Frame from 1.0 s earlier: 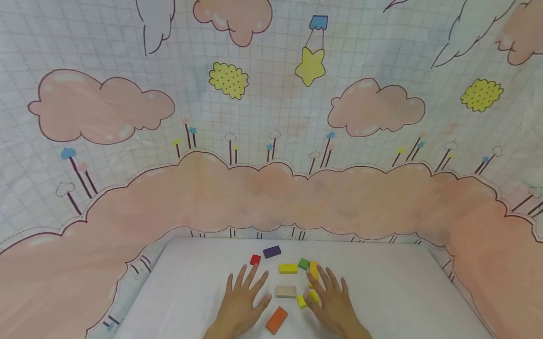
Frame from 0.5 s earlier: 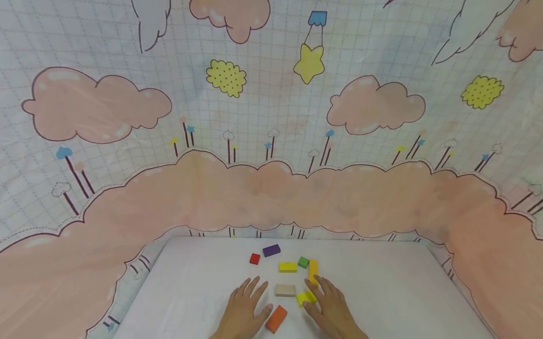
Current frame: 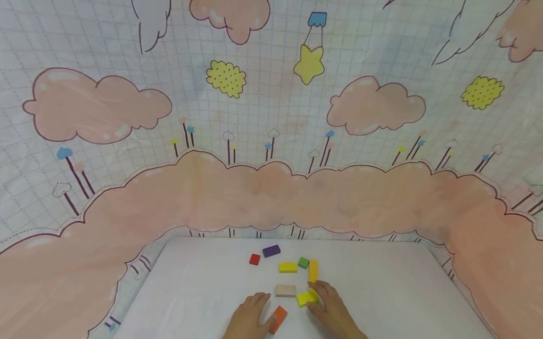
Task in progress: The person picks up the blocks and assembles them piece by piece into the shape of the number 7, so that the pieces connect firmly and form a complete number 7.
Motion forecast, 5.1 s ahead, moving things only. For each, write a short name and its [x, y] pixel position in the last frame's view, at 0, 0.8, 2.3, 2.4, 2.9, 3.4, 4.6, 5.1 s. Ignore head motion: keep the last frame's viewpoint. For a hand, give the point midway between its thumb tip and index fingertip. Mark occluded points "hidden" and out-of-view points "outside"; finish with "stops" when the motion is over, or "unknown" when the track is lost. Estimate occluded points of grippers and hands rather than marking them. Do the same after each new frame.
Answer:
red-orange rectangular block: [277, 319] [277, 319] [278, 321] [279, 321] [282, 325] [287, 328] stops
yellow rectangular block: [307, 298] [307, 298] [307, 299] [307, 300] [304, 302] [302, 304] [297, 307] [297, 307]
left hand: [268, 308] [270, 318] [272, 321] [272, 322] [276, 326] [281, 328] stops
right hand: [300, 294] [301, 295] [303, 297] [303, 297] [300, 299] [298, 300] [293, 301] [293, 302]

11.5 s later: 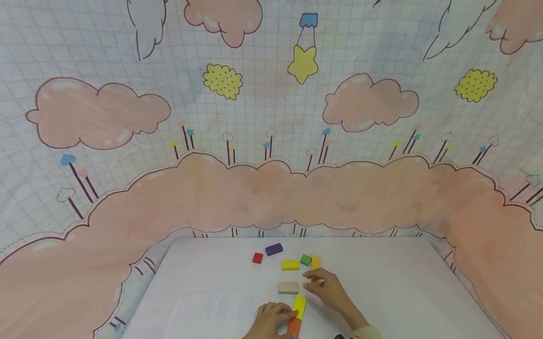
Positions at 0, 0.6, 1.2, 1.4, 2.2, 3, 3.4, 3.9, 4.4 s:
natural wood block: [288, 288] [288, 288] [288, 288] [288, 288] [290, 286] [300, 284] [305, 284] stops
right hand: [297, 280] [288, 283] [286, 286] [285, 287] [287, 285] [297, 282] stops

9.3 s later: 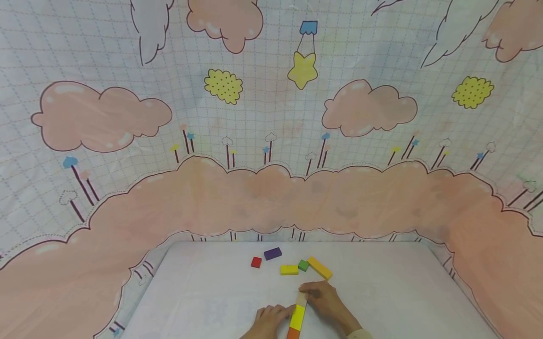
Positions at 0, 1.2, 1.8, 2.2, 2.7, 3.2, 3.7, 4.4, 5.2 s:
right hand: [296, 293] [296, 293] [301, 283] [314, 270] [315, 261] [315, 265] [316, 268] [317, 269] [310, 269]

